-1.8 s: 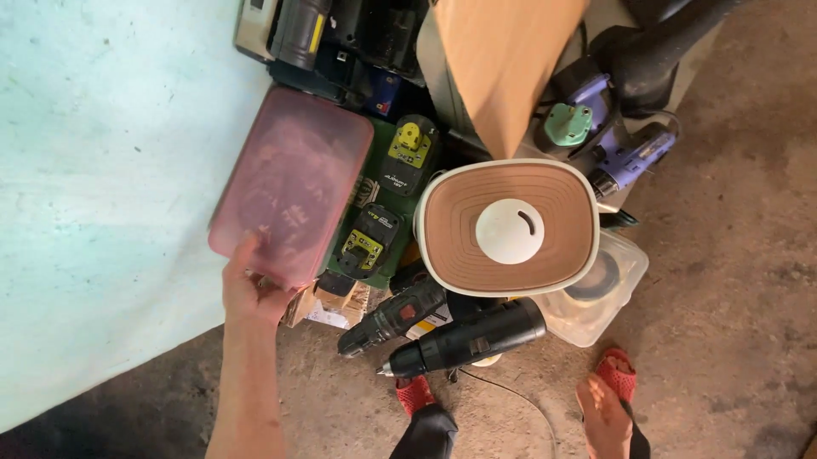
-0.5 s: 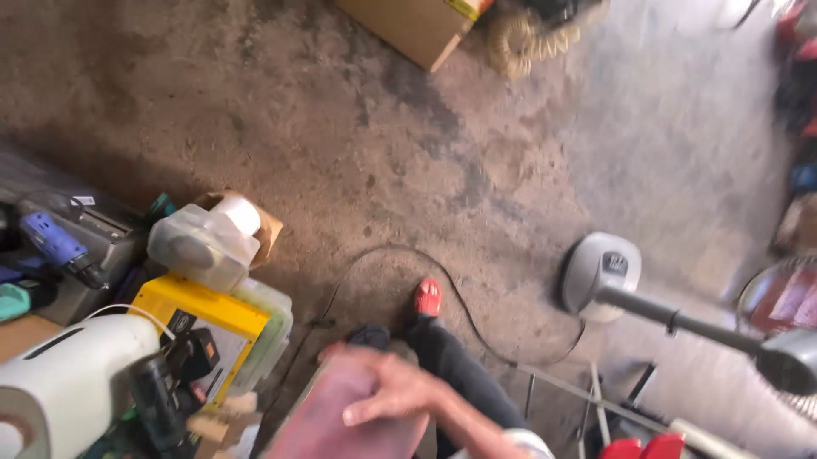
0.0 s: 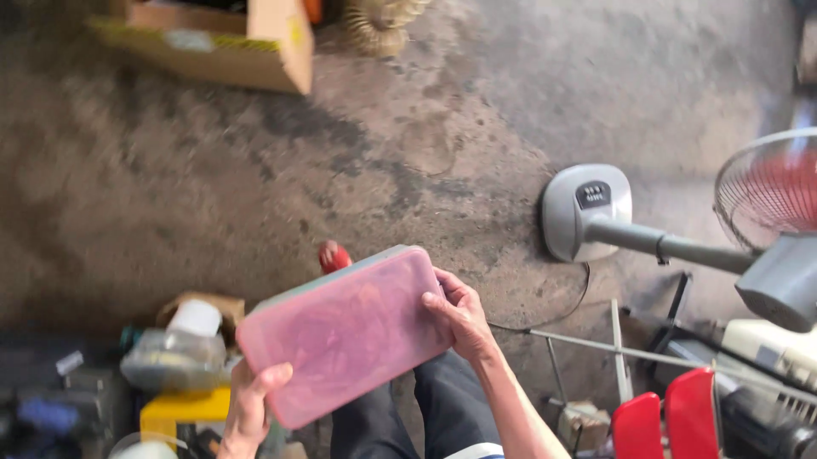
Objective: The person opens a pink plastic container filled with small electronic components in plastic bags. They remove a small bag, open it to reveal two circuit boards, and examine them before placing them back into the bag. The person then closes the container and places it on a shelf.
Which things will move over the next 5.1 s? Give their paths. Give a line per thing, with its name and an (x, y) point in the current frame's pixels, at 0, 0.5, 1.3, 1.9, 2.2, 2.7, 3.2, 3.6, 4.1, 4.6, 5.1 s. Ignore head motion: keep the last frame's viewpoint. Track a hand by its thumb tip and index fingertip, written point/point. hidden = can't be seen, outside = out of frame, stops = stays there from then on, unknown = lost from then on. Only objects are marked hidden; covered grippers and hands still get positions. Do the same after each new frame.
pink plastic lid: (347, 335) (428, 157) (501, 136) (560, 97) (548, 93) (562, 99) stops
clear plastic container of components: (347, 329) (427, 158) (501, 134) stops
coiled black cable with red plug: hidden hidden hidden hidden (542, 133) (542, 133) (544, 134) (566, 112) stops
large plastic bag of purple boards and wires: hidden hidden hidden (489, 140) (489, 140) (489, 140) (495, 141) (497, 113) (428, 73) (446, 71) (446, 71)
left hand: (299, 369)/(274, 323) (395, 133)/(386, 132) (477, 134)/(466, 123) (560, 55)/(558, 70) (552, 73)/(550, 67) (491, 132)/(497, 115) (483, 141)/(490, 121) (481, 102)/(478, 97) (418, 70)/(412, 67) (457, 93)/(453, 89) (480, 147)/(478, 123)
right hand: (425, 296)/(425, 270) (489, 177)/(493, 170) (525, 148)/(538, 147) (571, 137)/(581, 135) (570, 129)/(570, 129) (591, 127)/(598, 131) (548, 140)/(552, 134) (558, 127)/(564, 122) (530, 140)/(534, 136) (533, 143)/(540, 140) (520, 148)/(535, 142)

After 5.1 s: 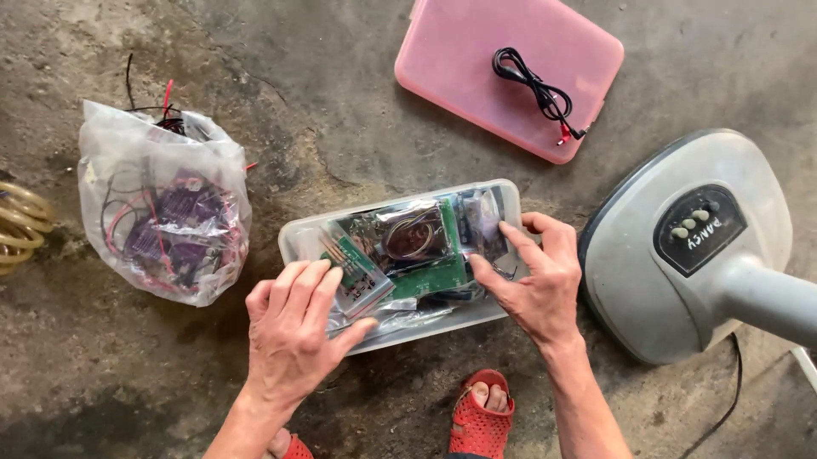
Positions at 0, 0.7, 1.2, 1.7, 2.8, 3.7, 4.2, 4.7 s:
small packet of dark components: (485, 223) (515, 236) (551, 240) (446, 304) (355, 305) (335, 329) (308, 392) (270, 360)
small clear zip bag with blue writing: hidden (475, 221) (475, 221) (475, 221) (505, 222) (406, 325) (377, 378) (359, 397)
small green circuit board: hidden hidden hidden hidden hidden (401, 328) (373, 381) (358, 402)
left hand: (376, 317)/(336, 274) (376, 320)/(333, 275) (377, 319)/(336, 279) (437, 360)/(427, 276) (384, 315)/(395, 284) (375, 341)/(383, 343) (348, 403)/(358, 414) (291, 370)/(247, 346)
right hand: (474, 256)/(502, 224) (538, 246)/(518, 249) (572, 252)/(550, 256) (479, 351)/(466, 334) (521, 251)/(517, 234) (438, 327)/(411, 312) (410, 363)/(385, 365) (380, 378)/(367, 395)

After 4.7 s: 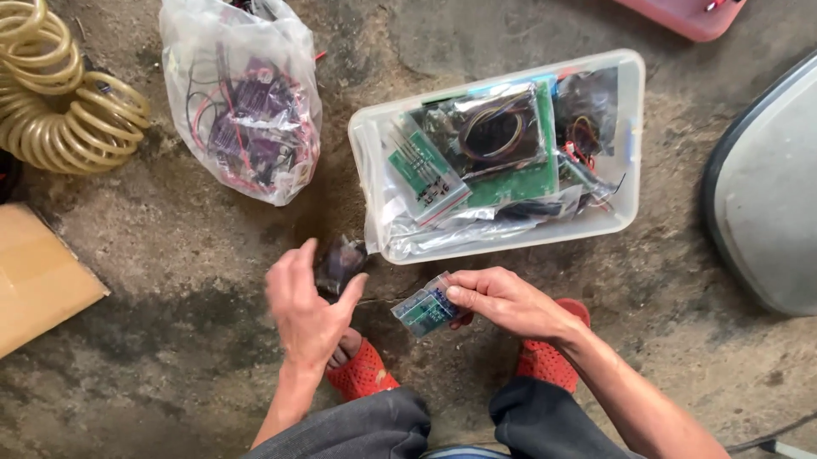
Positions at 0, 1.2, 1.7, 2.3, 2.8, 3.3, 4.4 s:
small clear zip bag with blue writing: (426, 307) (414, 306) (411, 301) (424, 293) stops
left hand: (360, 275)/(319, 247) (406, 326)/(400, 286) (429, 342)/(418, 323) (417, 321)/(423, 317) (428, 333)/(425, 322) (429, 332)/(424, 326) (408, 319)/(405, 329)
right hand: (448, 289)/(434, 305) (437, 302)/(442, 311) (425, 325)/(432, 331) (429, 323)/(425, 323) (427, 322)/(423, 324) (425, 324)/(424, 325) (418, 324)/(418, 316)

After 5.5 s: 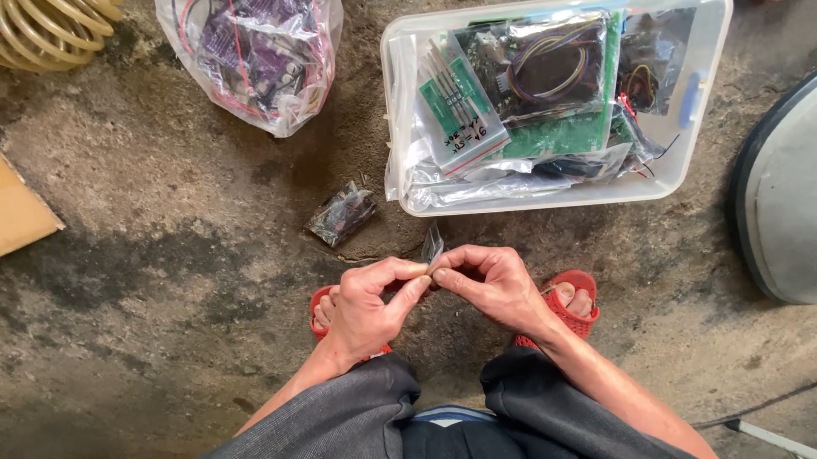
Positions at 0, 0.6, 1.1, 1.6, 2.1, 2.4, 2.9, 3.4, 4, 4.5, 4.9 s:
small clear zip bag with blue writing: (433, 249) (435, 248) (433, 248) (431, 261) (425, 266) (421, 259) (418, 270) (413, 273) (411, 277) (410, 268) (404, 273)
small green circuit board: hidden hidden hidden hidden (420, 267) (412, 263) (411, 272) (407, 274) (408, 279) (409, 268) (403, 274)
left hand: (421, 278)/(431, 268) (430, 278)/(435, 272) (434, 278)/(434, 278) (417, 279)/(421, 282) (404, 273)/(398, 245) (385, 264)/(396, 261) (383, 279)/(386, 274) (380, 280)/(382, 281) (379, 276)/(381, 283) (376, 271)/(381, 280) (365, 265)/(372, 277)
right hand: (432, 273)/(428, 271) (427, 283)/(430, 274) (439, 271)/(443, 275) (449, 267)/(455, 258) (453, 266)/(449, 238) (462, 252)/(478, 257) (456, 266)/(471, 252) (448, 273)/(438, 262) (441, 280)/(433, 283) (437, 262)/(437, 270) (438, 269)/(440, 279)

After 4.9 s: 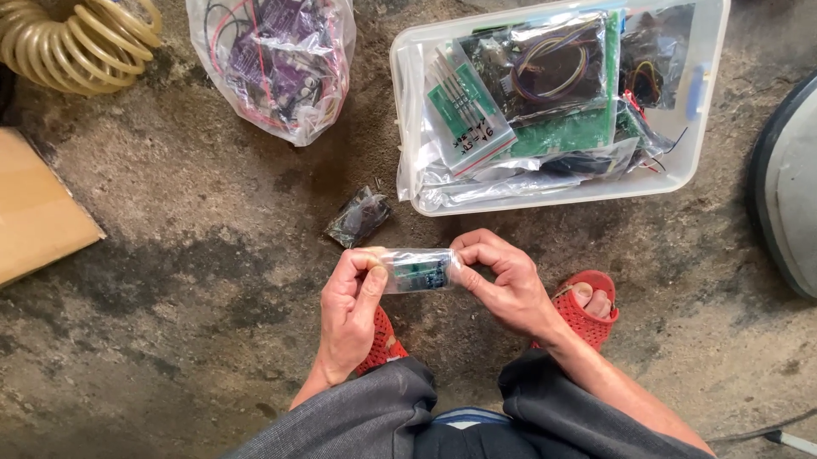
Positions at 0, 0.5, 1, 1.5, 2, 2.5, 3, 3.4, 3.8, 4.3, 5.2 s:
small clear zip bag with blue writing: (417, 270) (421, 276) (418, 269) (391, 253) (383, 250) (383, 250) (385, 261) (382, 268) (384, 265) (389, 282) (385, 294)
dark blue circuit board: hidden hidden (449, 253) (452, 241) (450, 254) (467, 247) (482, 229) stops
small green circuit board: (417, 273) (420, 277) (432, 266) (409, 248) (402, 246) (402, 246) (404, 253) (400, 261) (423, 258) (423, 269) (416, 285)
left hand: (379, 263)/(387, 275) (394, 267)/(399, 273) (385, 264)/(393, 275) (361, 253)/(366, 259) (379, 269)/(373, 242) (387, 273)/(377, 235) (382, 276)/(381, 253) (385, 277)/(385, 258) (384, 282)/(380, 242) (415, 290)/(410, 252) (408, 304)/(399, 271)
right hand: (451, 267)/(453, 278) (449, 273)/(448, 276) (460, 253)/(459, 260) (473, 240)/(466, 236) (474, 259)/(468, 244) (489, 252)/(487, 235) (441, 265)/(442, 243) (412, 264)/(413, 252) (438, 265)/(440, 258) (442, 278)/(439, 265) (432, 307)/(427, 268)

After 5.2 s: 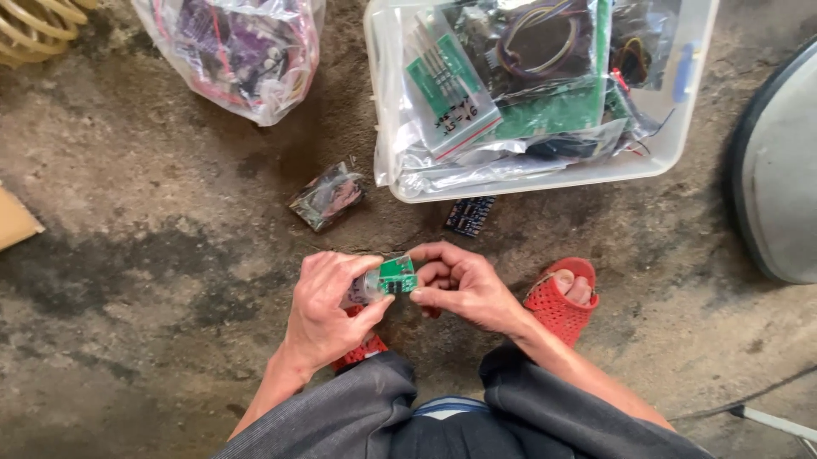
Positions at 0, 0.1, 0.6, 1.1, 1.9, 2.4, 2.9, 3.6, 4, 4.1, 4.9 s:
small clear zip bag with blue writing: (365, 286) (367, 288) (372, 286) (370, 285) (371, 286) (373, 284) (371, 291) (369, 298) (368, 300) (368, 299) (378, 295)
left hand: (389, 295)/(379, 261) (390, 297)/(382, 264) (394, 294)/(386, 261) (395, 293)/(386, 261) (398, 294)/(387, 261) (397, 294)/(388, 260) (399, 305)/(385, 267) (394, 313)/(386, 271) (395, 314)/(388, 270) (396, 313)/(389, 270) (404, 311)/(395, 263)
right hand: (414, 298)/(408, 257) (415, 300)/(409, 259) (419, 298)/(415, 259) (419, 296)/(415, 256) (418, 296)/(413, 251) (417, 297)/(412, 250) (419, 304)/(411, 259) (423, 312)/(415, 265) (425, 308)/(414, 266) (425, 305)/(414, 266) (428, 291)/(419, 271)

